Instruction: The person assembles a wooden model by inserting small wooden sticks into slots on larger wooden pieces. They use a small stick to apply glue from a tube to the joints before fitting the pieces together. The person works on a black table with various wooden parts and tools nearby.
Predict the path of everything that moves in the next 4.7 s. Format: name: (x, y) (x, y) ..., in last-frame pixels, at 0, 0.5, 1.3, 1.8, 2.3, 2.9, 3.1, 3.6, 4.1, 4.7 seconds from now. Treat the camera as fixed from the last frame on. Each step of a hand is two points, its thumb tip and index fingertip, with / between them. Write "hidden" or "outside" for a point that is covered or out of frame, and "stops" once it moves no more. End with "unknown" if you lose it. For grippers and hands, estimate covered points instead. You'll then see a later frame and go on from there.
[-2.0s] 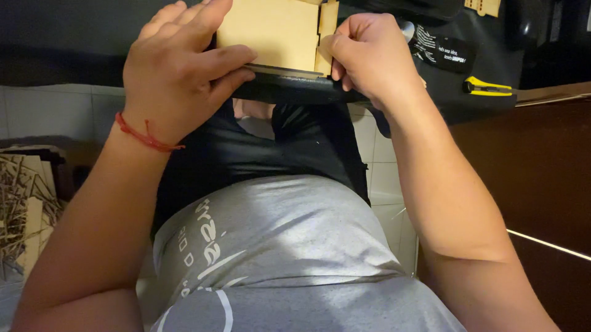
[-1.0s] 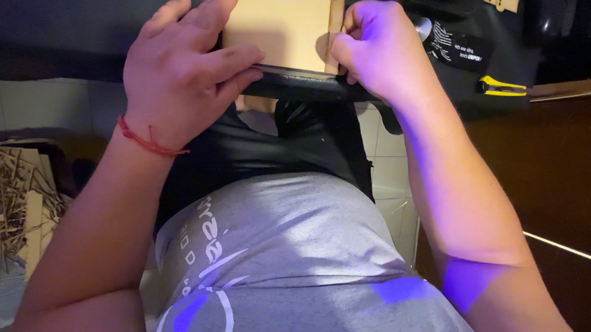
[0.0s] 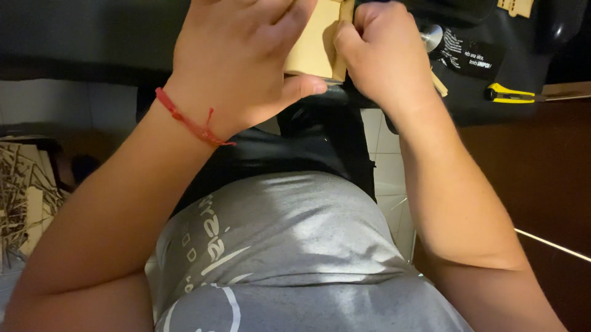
wooden box: (314, 41) (318, 47) (314, 39) (311, 45) (309, 33) outside outside outside outside (295, 41)
left hand: (327, 82)/outside (323, 92)/outside (309, 90)/(311, 72) (308, 79)/(309, 68) (309, 75)/(310, 65) (317, 56)/(326, 21) (301, 13)/outside outside outside (260, 102)/outside
right hand: (345, 29)/(367, 53) (340, 28)/(356, 60) (345, 24)/(357, 65) (351, 51)/(344, 84) (368, 24)/(348, 46) (340, 14)/outside (339, 21)/outside outside outside (342, 97)/(344, 72)

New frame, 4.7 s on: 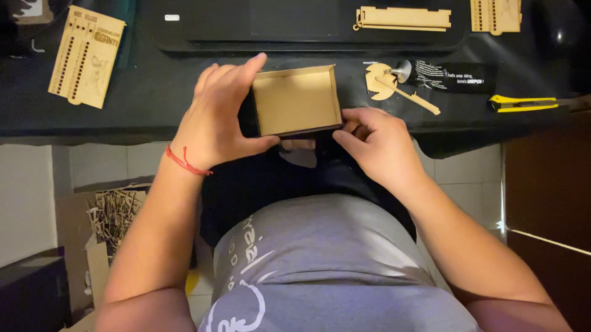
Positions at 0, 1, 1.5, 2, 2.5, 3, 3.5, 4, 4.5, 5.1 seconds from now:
engraved wooden lid panel: (87, 57) (87, 57) (88, 54) (41, 98) (298, 142) (325, 116) (297, 91) (291, 89) stops
left hand: (275, 144)/(261, 60) (150, 92)/(150, 96) (110, 83)/(44, 54) (45, 123)/(30, 100) (306, 157)/(299, 127) (326, 173)/(330, 169) (227, 84)/(234, 75) (227, 83)/(237, 95) (260, 125)/(247, 129) (252, 122)/(251, 134)

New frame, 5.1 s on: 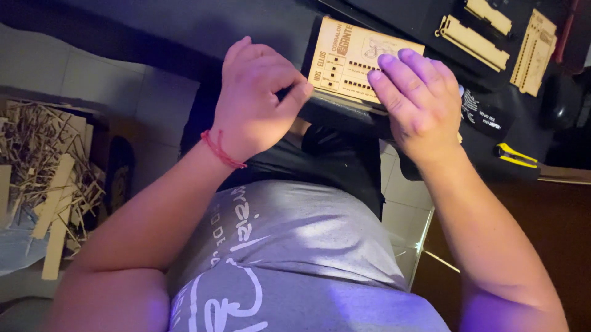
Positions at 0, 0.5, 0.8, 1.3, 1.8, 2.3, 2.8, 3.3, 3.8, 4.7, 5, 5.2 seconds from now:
engraved wooden lid panel: (365, 65) (367, 61) (365, 62) (365, 61) (363, 60) (362, 61) (361, 60) (359, 62) (356, 62) (355, 58) stops
left hand: (309, 86)/(300, 98) (309, 76)/(305, 90) (309, 73)/(303, 87) (311, 71)/(305, 82) (302, 63)/(304, 78) (303, 61)/(296, 69) (303, 67)/(300, 71) (308, 82)/(318, 66) (306, 80)/(317, 67) (311, 85)/(315, 66) stops
right hand: (392, 87)/(372, 74) (392, 83)/(375, 68) (369, 98)/(373, 63) (367, 91)/(357, 74) (366, 90)/(356, 72) (365, 91)/(355, 73) (365, 91)/(354, 70) (365, 93)/(351, 72) (369, 96)/(347, 82) (356, 94)/(356, 75) stops

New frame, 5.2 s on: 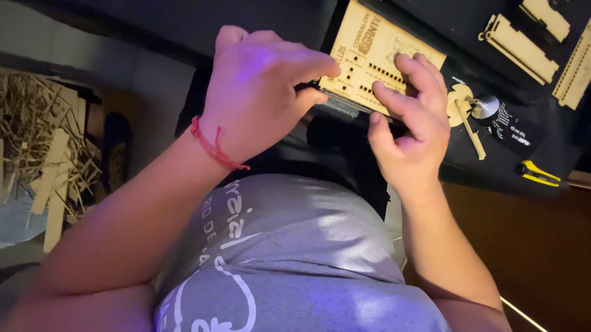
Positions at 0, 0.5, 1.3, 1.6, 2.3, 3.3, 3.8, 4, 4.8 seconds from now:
wooden box: (351, 101) (351, 101) (351, 101) (351, 101) (351, 101) (351, 101) (376, 96) (380, 110) (428, 193)
engraved wooden lid panel: (381, 65) (385, 65) (389, 67) (378, 61) (378, 52) (392, 75) (397, 81) (404, 97) hidden
left hand: (322, 94)/(331, 75) (325, 103)/(347, 45) (344, 106)/(348, 54) (328, 111)/(341, 42) (318, 78)/(307, 83) (311, 108)/(357, 25) (332, 102)/(370, 58) (347, 107)/(362, 72) (396, 262)/(465, 155)
right hand: (377, 108)/(377, 90) (364, 110)/(377, 91) (393, 114)/(402, 96) (336, 119)/(365, 48) (327, 95)/(351, 35) (404, 142)/(443, 107) (401, 159)/(455, 121) (405, 161)/(447, 136) (532, 192)/(514, 152)

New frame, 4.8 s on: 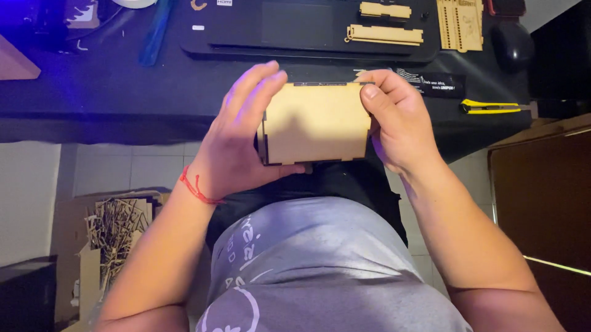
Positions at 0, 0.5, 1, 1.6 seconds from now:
wooden box: (316, 123) (332, 149) (346, 163) (377, 136)
left hand: (310, 171)/(279, 77) (312, 208)/(290, 100) (323, 201)/(294, 114) (355, 209)/(317, 135)
right hand: (366, 90)/(359, 79) (355, 214)/(402, 107) (384, 208)/(482, 109) (374, 153)/(382, 111)

